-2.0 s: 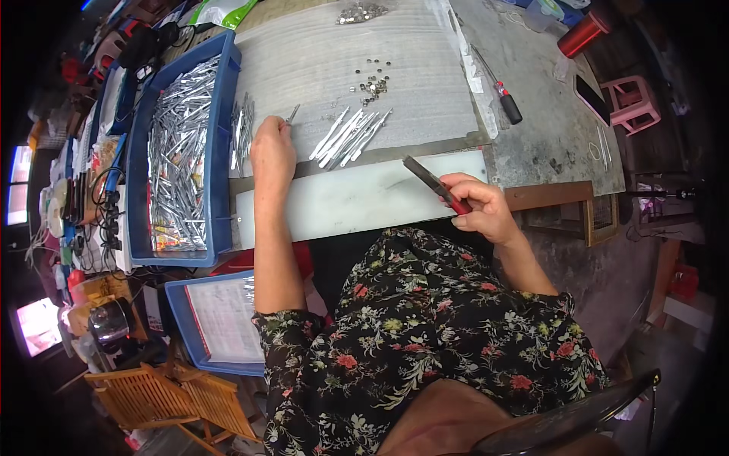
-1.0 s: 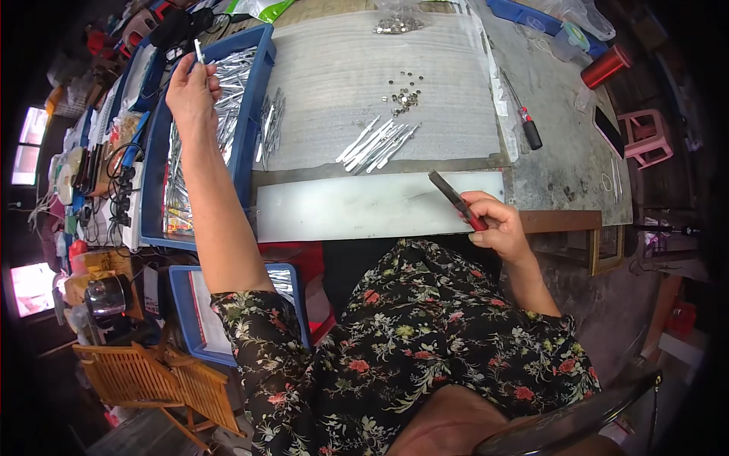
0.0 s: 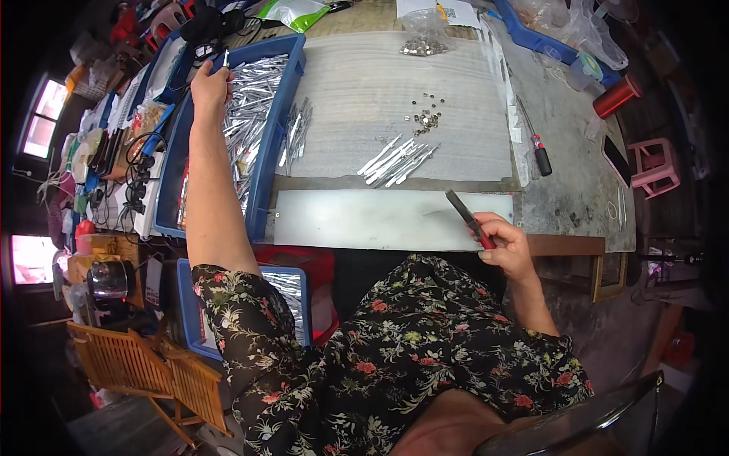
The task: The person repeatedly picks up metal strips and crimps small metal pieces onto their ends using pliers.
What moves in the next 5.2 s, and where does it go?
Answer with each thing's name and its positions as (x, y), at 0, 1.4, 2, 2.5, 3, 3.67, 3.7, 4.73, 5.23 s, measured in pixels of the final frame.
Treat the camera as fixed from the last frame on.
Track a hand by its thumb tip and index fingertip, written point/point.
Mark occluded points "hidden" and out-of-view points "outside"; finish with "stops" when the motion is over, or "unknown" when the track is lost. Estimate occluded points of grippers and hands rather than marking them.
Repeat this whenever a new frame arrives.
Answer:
thin silver metal strip: (224, 66) (422, 186) (429, 193) (429, 194) (429, 196) (426, 193) (426, 194) (435, 190) (425, 193)
left hand: (227, 68)/(209, 62) (420, 189)/(426, 177) (427, 201)/(433, 188) (427, 202)/(432, 188) (429, 203)/(432, 189) (425, 202)/(426, 187) (425, 202)/(426, 187) (432, 199)/(434, 184) (422, 203)/(427, 188)
right hand: (484, 258)/(479, 239) (482, 259)/(483, 242) (473, 262)/(474, 243) (471, 262)/(473, 242) (470, 258)/(472, 242) (469, 260)/(471, 244) (469, 261)/(470, 244) (481, 256)/(474, 243) (472, 257)/(472, 238)

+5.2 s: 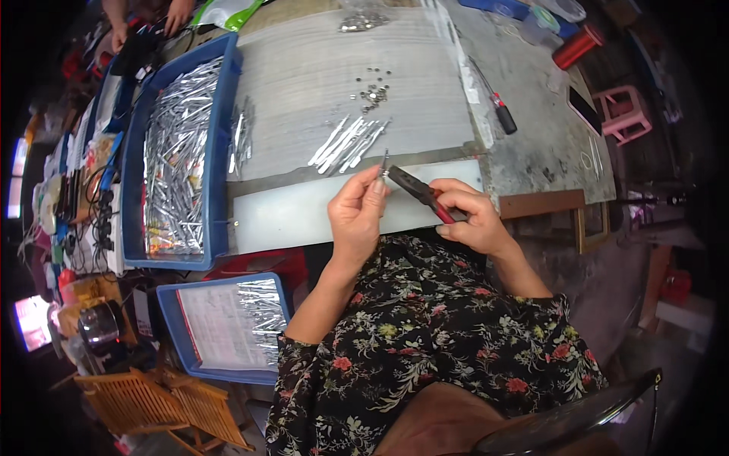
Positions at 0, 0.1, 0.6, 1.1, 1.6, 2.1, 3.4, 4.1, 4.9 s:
thin silver metal strip: (383, 173) (382, 173) (384, 177) (385, 180) (379, 177) hidden (335, 131) hidden hidden
thin silver metal strip: hidden hidden hidden hidden hidden hidden hidden (242, 125) (286, 134)

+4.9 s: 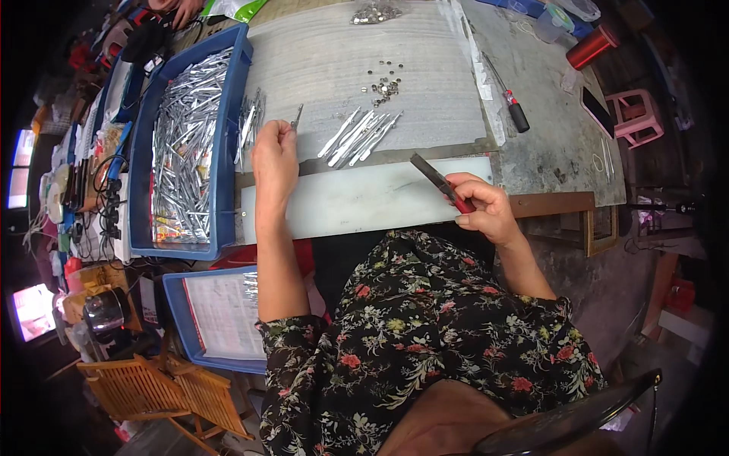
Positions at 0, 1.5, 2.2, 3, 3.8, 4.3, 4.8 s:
thin silver metal strip: (294, 125) (390, 170) (392, 172) (390, 170) (388, 169) (392, 172) (394, 174)
left hand: (288, 132)/(288, 133) (390, 179)/(390, 163) stops
right hand: (461, 221)/(456, 204) (449, 231)/(447, 212) (455, 230)/(449, 216) (449, 231)/(447, 214) (454, 228)/(450, 212) (451, 232)/(447, 213) (457, 230)/(450, 218)

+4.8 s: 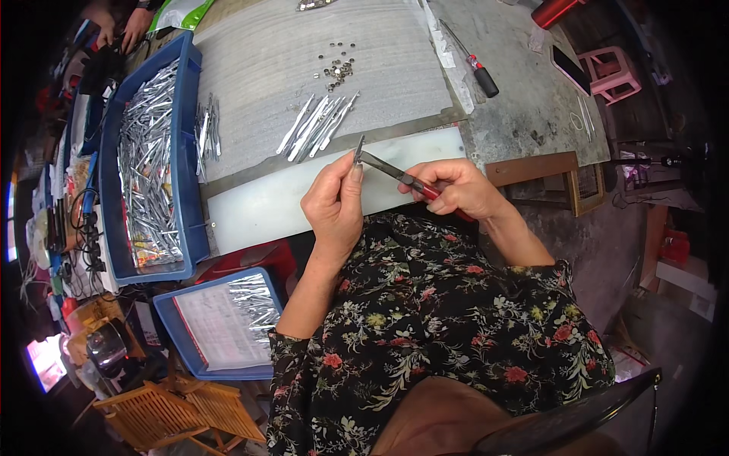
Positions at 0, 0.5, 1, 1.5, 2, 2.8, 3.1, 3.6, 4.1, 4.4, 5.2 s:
thin silver metal strip: (357, 160) (348, 156) (352, 157) (304, 126) (286, 116) hidden hidden hidden hidden hidden hidden
thin silver metal strip: hidden hidden hidden hidden hidden (225, 124) (288, 132) (345, 153) (352, 158) stops
left hand: (356, 167)/(351, 151) (349, 165)/(347, 149) (354, 167)/(352, 150) (309, 142)/(305, 128) (283, 118)/(283, 111) (231, 124)/(224, 122) (289, 137)/(293, 128) (348, 163)/(345, 144) (353, 168)/(354, 150) (355, 170)/(355, 152) unknown

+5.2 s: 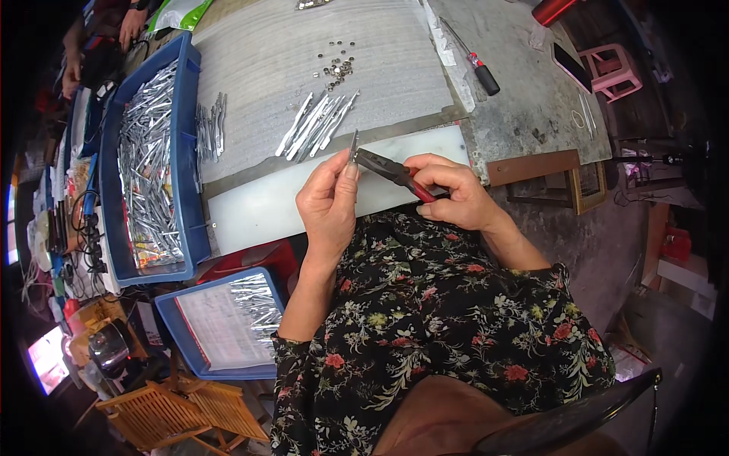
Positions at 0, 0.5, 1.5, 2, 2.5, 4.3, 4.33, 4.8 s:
red-handled pliers: (409, 180) (410, 183) (408, 183) (423, 171) stops
thin silver metal strip: (353, 158) (353, 157) (354, 157) (300, 117) (283, 116) hidden hidden hidden
right hand: (424, 213)/(421, 194) (430, 213)/(423, 198) (428, 214)/(424, 201) (441, 203)/(429, 184) stops

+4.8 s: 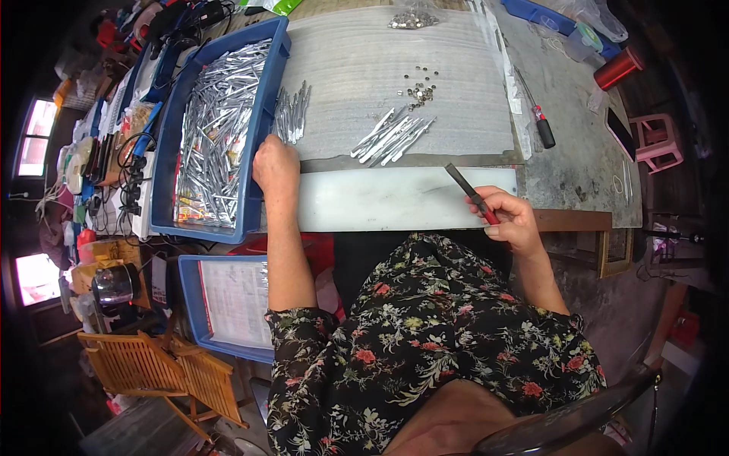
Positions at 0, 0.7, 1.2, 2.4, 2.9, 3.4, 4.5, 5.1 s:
thin silver metal strip: (272, 137) (374, 165) (383, 154) (425, 177) (426, 175) (421, 172) stops
left hand: (277, 148)/(275, 149) (373, 165)/(378, 149) (384, 166)/(385, 155) (420, 188)/(422, 167) (423, 185)/(421, 162) (418, 183)/(417, 162) stops
right hand: (492, 234)/(480, 214) (484, 236)/(479, 219) (483, 235)/(479, 218) (474, 242)/(475, 223) (481, 240)/(471, 224) (472, 238)/(471, 220) stops

